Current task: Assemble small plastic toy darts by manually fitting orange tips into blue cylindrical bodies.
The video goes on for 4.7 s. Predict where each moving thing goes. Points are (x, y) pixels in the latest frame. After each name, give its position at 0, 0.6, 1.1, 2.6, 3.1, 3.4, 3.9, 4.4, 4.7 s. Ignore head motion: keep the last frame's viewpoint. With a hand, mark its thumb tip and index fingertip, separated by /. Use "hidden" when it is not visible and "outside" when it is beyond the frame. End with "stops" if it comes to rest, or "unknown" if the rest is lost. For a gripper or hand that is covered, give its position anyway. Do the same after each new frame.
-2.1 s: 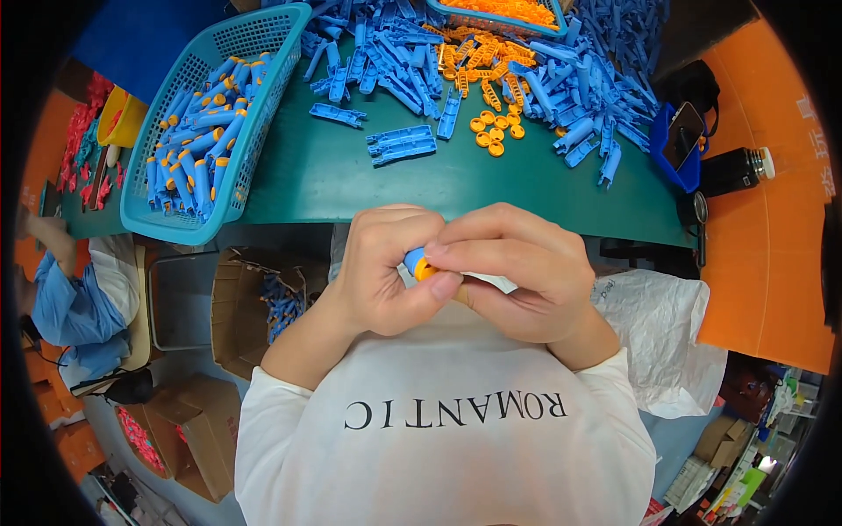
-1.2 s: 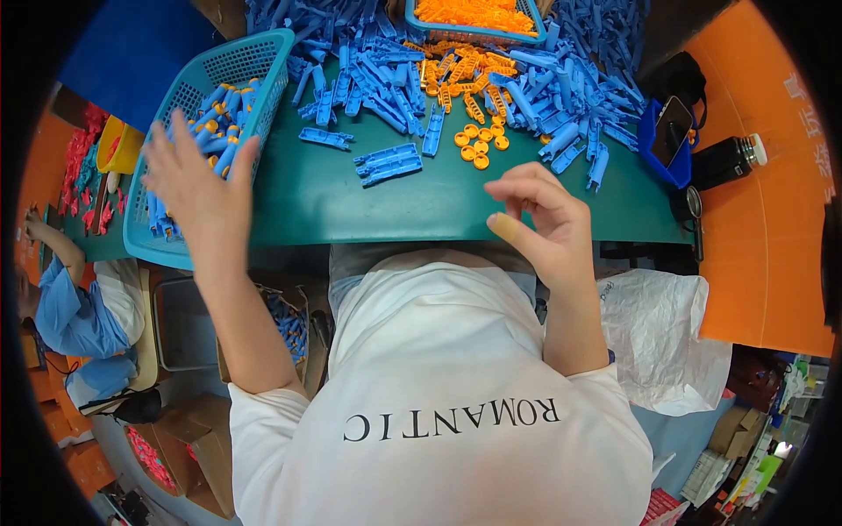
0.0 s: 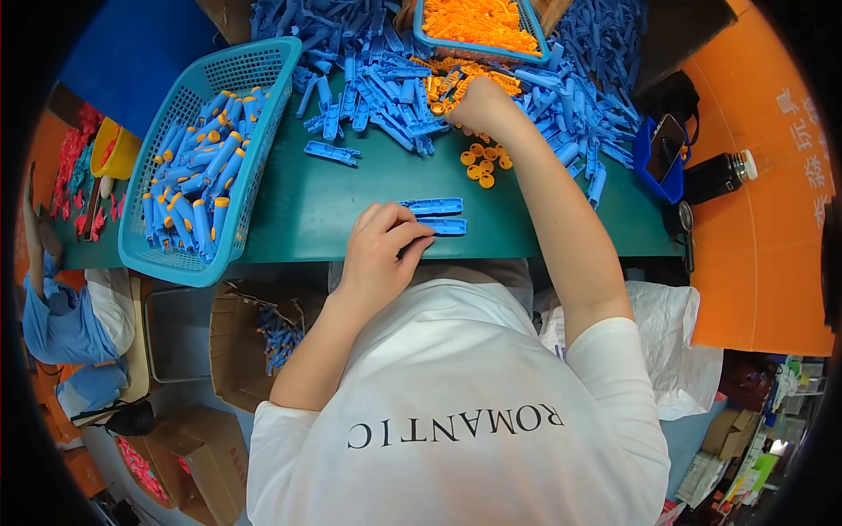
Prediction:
blue half shell: (435, 227) (427, 230) (420, 232) (445, 246) (445, 239) (465, 227) (464, 227) (466, 230) (458, 235)
orange slotted insert: hidden (430, 230) (431, 225) (447, 242) (439, 239) (462, 226) (459, 228) (463, 229) (455, 234)
blue half shell: (597, 185) (597, 185) (597, 185) (597, 185) (597, 185) (592, 181) (580, 197) (536, 204) (530, 201)
left hand: (426, 241)/(427, 231) (425, 218)/(427, 200) (422, 231)/(413, 216) (426, 257)/(434, 241) (423, 249)/(434, 235) (433, 245)/(461, 229) (442, 239)/(457, 229) (445, 239)/(456, 227) (436, 240)/(447, 228)
right hand: (452, 118)/(464, 120) (435, 246)/(437, 232) (451, 238)/(449, 227) (466, 262)/(457, 242) (584, 210)/(598, 193) (574, 200)/(593, 189) (591, 204)/(590, 184) (556, 217)/(559, 203) (546, 212)/(549, 197)

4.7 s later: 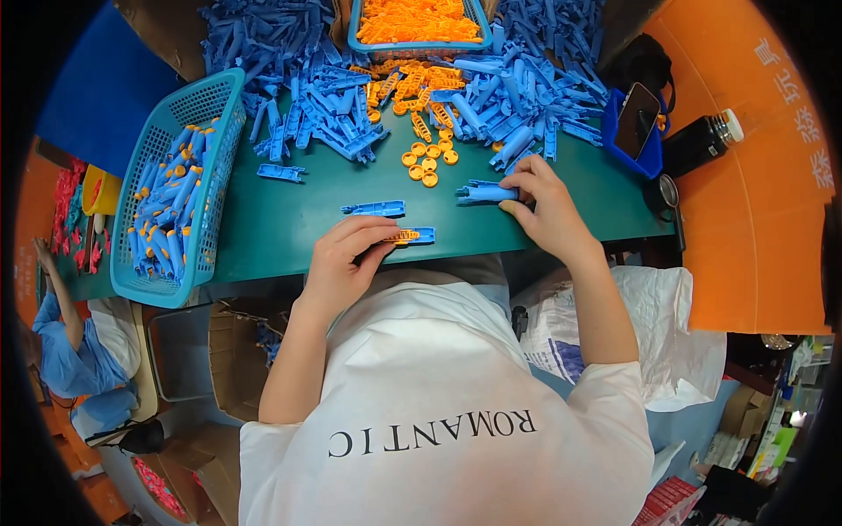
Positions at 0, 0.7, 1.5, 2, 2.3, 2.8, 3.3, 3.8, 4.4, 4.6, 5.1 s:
blue half shell: (409, 237) (405, 238) (405, 245) (404, 246) (399, 245) (390, 262) (417, 296) (405, 354) (410, 306) (387, 295) (358, 249)
blue half shell: (487, 193) (481, 189) (407, 236) (406, 234) (400, 236) (389, 255) (418, 287) (405, 347) (411, 299) (387, 289) (364, 244)
left hand: (388, 244)/(395, 232) (388, 250)/(388, 214) (390, 253)/(382, 208) (382, 251)/(379, 231) (380, 253)/(380, 233) (380, 263)/(376, 254) (377, 298)/(373, 294) (374, 353)/(372, 341) (388, 311)/(384, 277) (378, 293)/(377, 270) (381, 256)/(380, 238)
right hand: (506, 203)/(507, 187) (494, 208)/(493, 186) (433, 246)/(421, 228) (431, 245)/(422, 227) (424, 244)/(411, 225) (400, 265)/(385, 243) (404, 316)/(390, 284) (402, 363)/(389, 341) (408, 318)/(406, 291) (390, 297)/(382, 274) (432, 193)/(436, 186)

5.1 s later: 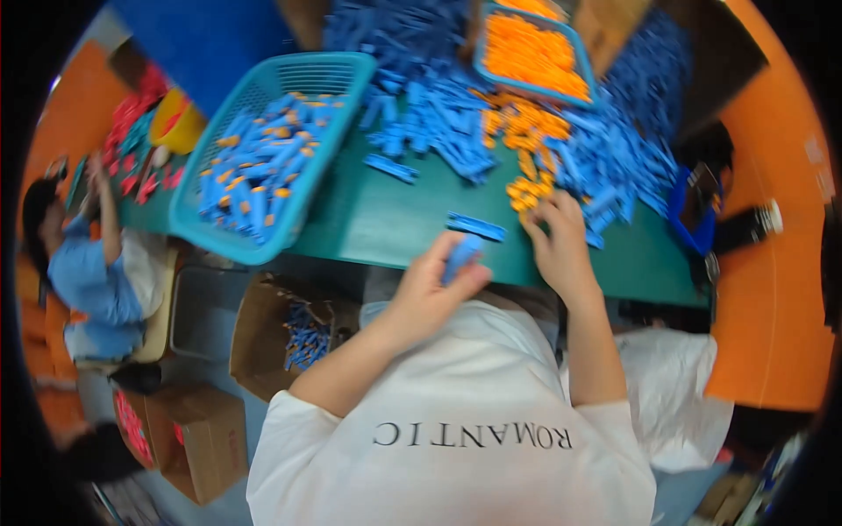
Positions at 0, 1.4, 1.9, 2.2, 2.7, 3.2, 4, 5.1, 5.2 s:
blue half shell: (459, 259) (480, 288) (480, 311) (467, 315) (442, 311) (301, 166) hidden hidden hidden
blue half shell: (476, 227) (476, 227) (476, 227) (476, 227) (476, 227) (476, 227) (490, 248) (473, 248) (472, 249)
blue half shell: (463, 256) (483, 285) (481, 308) (468, 312) (445, 309) (305, 167) hidden hidden hidden
round orange tip: hidden (535, 286) (498, 316) (481, 324) (445, 316) (308, 151) hidden hidden hidden
orange slotted insert: hidden (537, 171) (537, 171) (537, 171) (537, 171) (537, 171) hidden (477, 238) (477, 239)
left hand: (480, 271)/(481, 254) (481, 295)/(491, 284) (490, 331)/(499, 301) (501, 351)/(483, 318) (471, 330)/(455, 320) (352, 170)/(298, 160) (468, 258)/(471, 248) (468, 256)/(463, 236) (468, 256)/(464, 236)
right hand: (525, 226)/(531, 221) (519, 303)/(535, 276) (504, 329)/(503, 303) (493, 332)/(488, 314) (499, 316)/(495, 275) (520, 260)/(519, 241) (516, 172)/(523, 158) (492, 258)/(487, 245) (493, 258)/(488, 245)

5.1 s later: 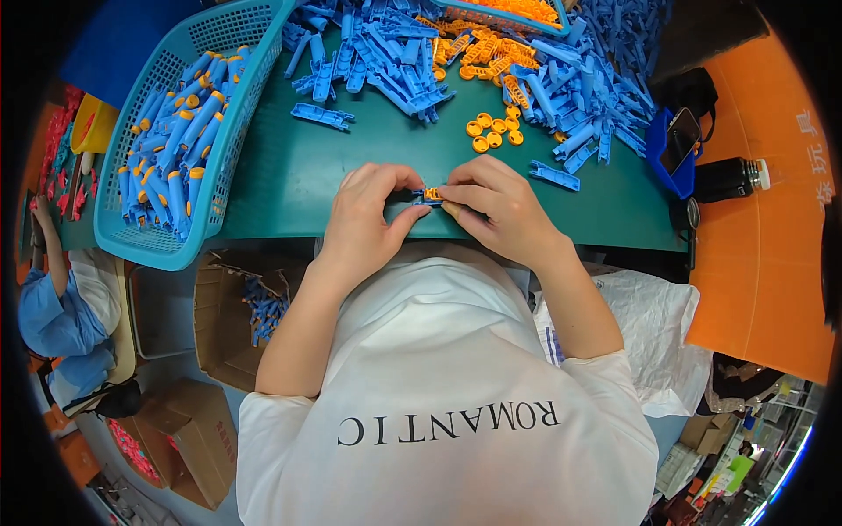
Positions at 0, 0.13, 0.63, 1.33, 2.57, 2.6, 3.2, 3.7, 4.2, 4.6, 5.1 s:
blue half shell: (426, 200) (426, 201) (447, 201) (461, 199) (443, 204) (448, 206) (443, 214) (446, 212) (455, 236) (454, 231) (494, 296)
blue half shell: (555, 176) (555, 176) (555, 176) (551, 172) (477, 182) (474, 185) (440, 202) (445, 200) (446, 224) (447, 213) (485, 283)
orange slotted insert: (432, 195) (432, 196) (452, 197) hidden (443, 208) (447, 210) (457, 219) (457, 217) (492, 247) (471, 238) hidden
left hand: (421, 209)/(413, 187) (421, 210)/(415, 187) (418, 209)/(436, 196) (432, 209)/(464, 195) (428, 229)/(430, 172) (426, 224)/(429, 173) (424, 218)/(429, 174) (414, 218)/(432, 186) (432, 226)/(420, 218) (404, 213)/(399, 216) (436, 297)/(432, 288)
right hand: (451, 209)/(444, 195) (452, 210)/(444, 195) (473, 217)/(466, 193) (560, 196)/(566, 178) (506, 198)/(508, 176) (499, 199)/(500, 178) (467, 212)/(463, 193) (466, 211)/(461, 192) (447, 233)/(439, 206) (455, 242)/(457, 211) (472, 309)/(460, 274)

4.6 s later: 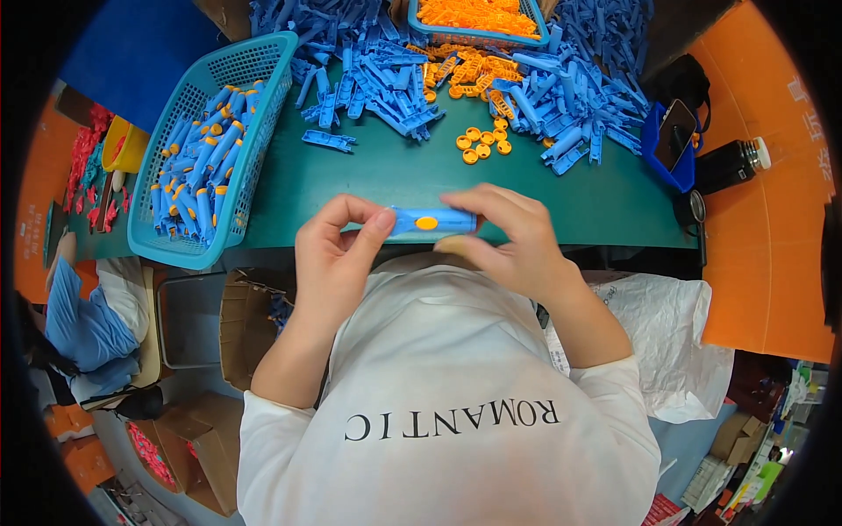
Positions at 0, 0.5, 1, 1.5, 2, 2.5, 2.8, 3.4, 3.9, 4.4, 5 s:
blue half shell: (430, 227) (465, 284) (464, 317) (456, 273) (413, 236) (405, 233) (406, 245) (422, 258) (419, 283) (381, 281) hidden
blue half shell: (432, 216) (467, 276) (467, 309) (460, 266) (418, 231) (411, 230) (411, 243) (428, 256) (421, 280) (382, 277) hidden
round orange tip: hidden hidden hidden (476, 157) (468, 159) (439, 226) (442, 239) (464, 265) (440, 287) (387, 281) hidden
left hand: (395, 218)/(393, 223) (426, 293)/(419, 283) (419, 316)/(421, 310) (434, 286)/(451, 255) (421, 243)/(421, 224) (437, 239)/(440, 219) (439, 257)/(444, 225) (440, 275)/(451, 227) (427, 303)/(457, 275) (411, 285)/(394, 282) (348, 159)/(341, 135)
right hand: (445, 245)/(443, 214) (460, 304)/(446, 271) (458, 333)/(455, 297) (453, 292)/(454, 264) (471, 164)/(474, 153) (448, 237)/(446, 229) (452, 251)/(451, 242) (469, 284)/(463, 252) (451, 305)/(441, 274) (433, 295)/(422, 262) (461, 225)/(457, 214)

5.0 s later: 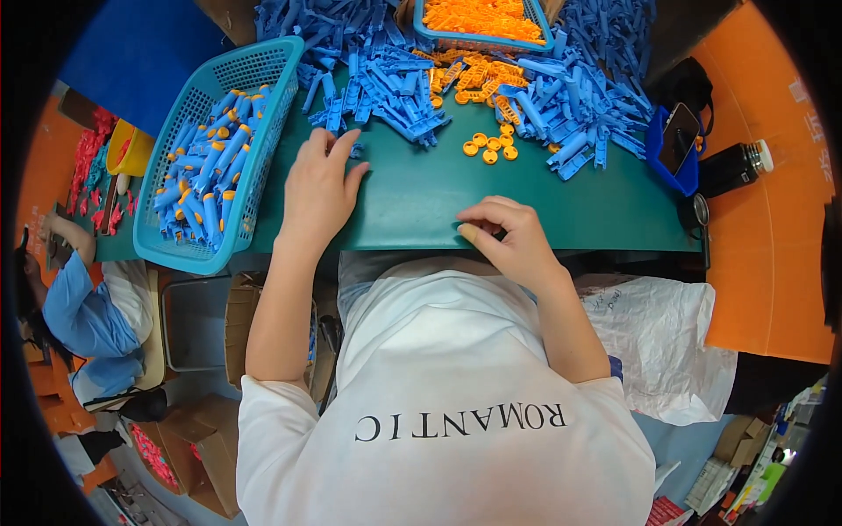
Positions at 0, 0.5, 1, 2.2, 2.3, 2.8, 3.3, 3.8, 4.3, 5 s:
blue half shell: (345, 147) (438, 213) (441, 209) (441, 215) (445, 221) (429, 222) (438, 226) (451, 219) (464, 212) (457, 213)
orange slotted insert: (507, 110) (507, 110) (506, 109) (515, 192) (510, 188) (431, 218) (439, 223) (445, 218) (457, 212) (452, 213)
blue half shell: (568, 149) (568, 149) (568, 149) (568, 149) (568, 149) (568, 149) (568, 149) (568, 149) (558, 152) (533, 161)
left hand: (357, 164)/(349, 140) (409, 230)/(421, 218) (419, 226)/(420, 208) (421, 233)/(421, 203) (423, 234)/(423, 203) (425, 234)/(426, 201) (423, 233)/(431, 215) (426, 230)/(431, 223) (442, 224)/(445, 211) (446, 219)/(446, 187)
right hand: (467, 229)/(464, 219) (488, 158)/(488, 146) (504, 143)/(504, 129) (529, 205)/(523, 191) (521, 203)/(517, 190) (451, 228)/(444, 221) (456, 232)/(446, 218) (481, 231)/(471, 202) (572, 156)/(573, 134) (543, 172)/(534, 157)

